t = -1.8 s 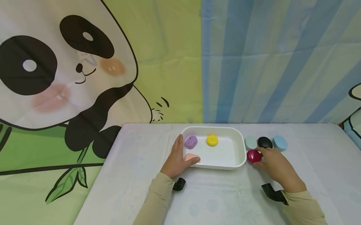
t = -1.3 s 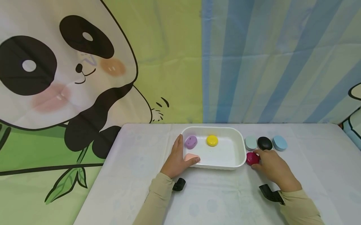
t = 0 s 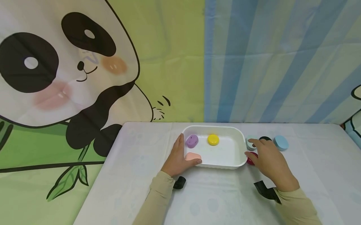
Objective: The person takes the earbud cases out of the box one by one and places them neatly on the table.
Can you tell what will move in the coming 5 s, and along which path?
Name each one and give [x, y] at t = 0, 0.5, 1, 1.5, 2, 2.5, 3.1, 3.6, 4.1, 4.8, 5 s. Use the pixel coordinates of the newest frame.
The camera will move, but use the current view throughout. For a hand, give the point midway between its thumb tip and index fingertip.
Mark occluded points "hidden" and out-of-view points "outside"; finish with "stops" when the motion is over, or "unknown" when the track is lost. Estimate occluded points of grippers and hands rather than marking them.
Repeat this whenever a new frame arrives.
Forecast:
peach pink earbud case: [193, 157] [193, 157] [193, 157] [193, 157] [193, 157] [193, 157] [193, 155] [196, 153] [200, 153] [207, 147] [210, 146]
right hand: [247, 150] [227, 150] [213, 152] [203, 153] [197, 155] [195, 156] [193, 157] [196, 155] [202, 156] [210, 152] [213, 150]

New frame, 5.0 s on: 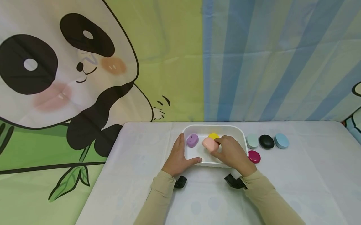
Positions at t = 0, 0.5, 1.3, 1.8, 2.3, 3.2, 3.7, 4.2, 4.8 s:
peach pink earbud case: [210, 145] [219, 145] [237, 147] [248, 150] [256, 152] [268, 155] [269, 158] stops
right hand: [213, 149] [220, 149] [239, 152] [249, 156] [256, 157] [270, 161] [271, 165] [271, 167] [272, 162]

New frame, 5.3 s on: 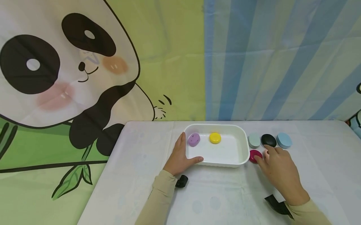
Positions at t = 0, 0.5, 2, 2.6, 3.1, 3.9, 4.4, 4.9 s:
purple earbud case: [194, 139] [194, 139] [194, 139] [192, 140] [192, 142] [199, 139] [204, 139] [210, 139]
right hand: [260, 156] [239, 146] [197, 140] [193, 141] [195, 143] [200, 142] [205, 142] [211, 142]

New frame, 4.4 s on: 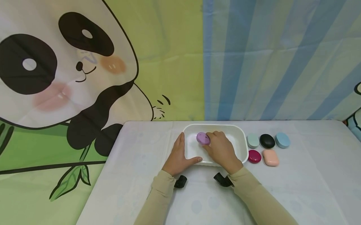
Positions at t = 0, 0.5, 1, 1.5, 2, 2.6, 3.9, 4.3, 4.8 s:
purple earbud case: [203, 139] [209, 139] [217, 140] [226, 142] [237, 144] [251, 146] [284, 152] [287, 155] [287, 156]
right hand: [204, 142] [210, 142] [218, 143] [227, 146] [239, 147] [253, 150] [286, 157] [290, 159] [290, 160]

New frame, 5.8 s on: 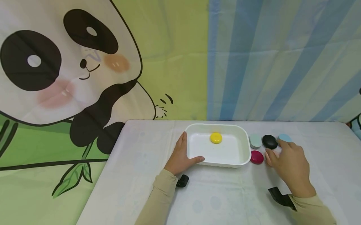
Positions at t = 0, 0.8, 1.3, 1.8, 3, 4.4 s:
right hand: [272, 147] [246, 141] [233, 140] [221, 139] [215, 140] [218, 144]

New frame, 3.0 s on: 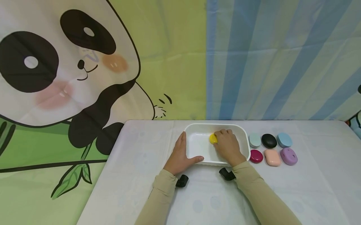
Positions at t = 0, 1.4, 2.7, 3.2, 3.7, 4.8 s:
yellow earbud case: [214, 138] [217, 142] [240, 147] [249, 152] [258, 158] [257, 169]
right hand: [214, 140] [217, 144] [240, 151] [250, 155] [256, 163] [257, 173]

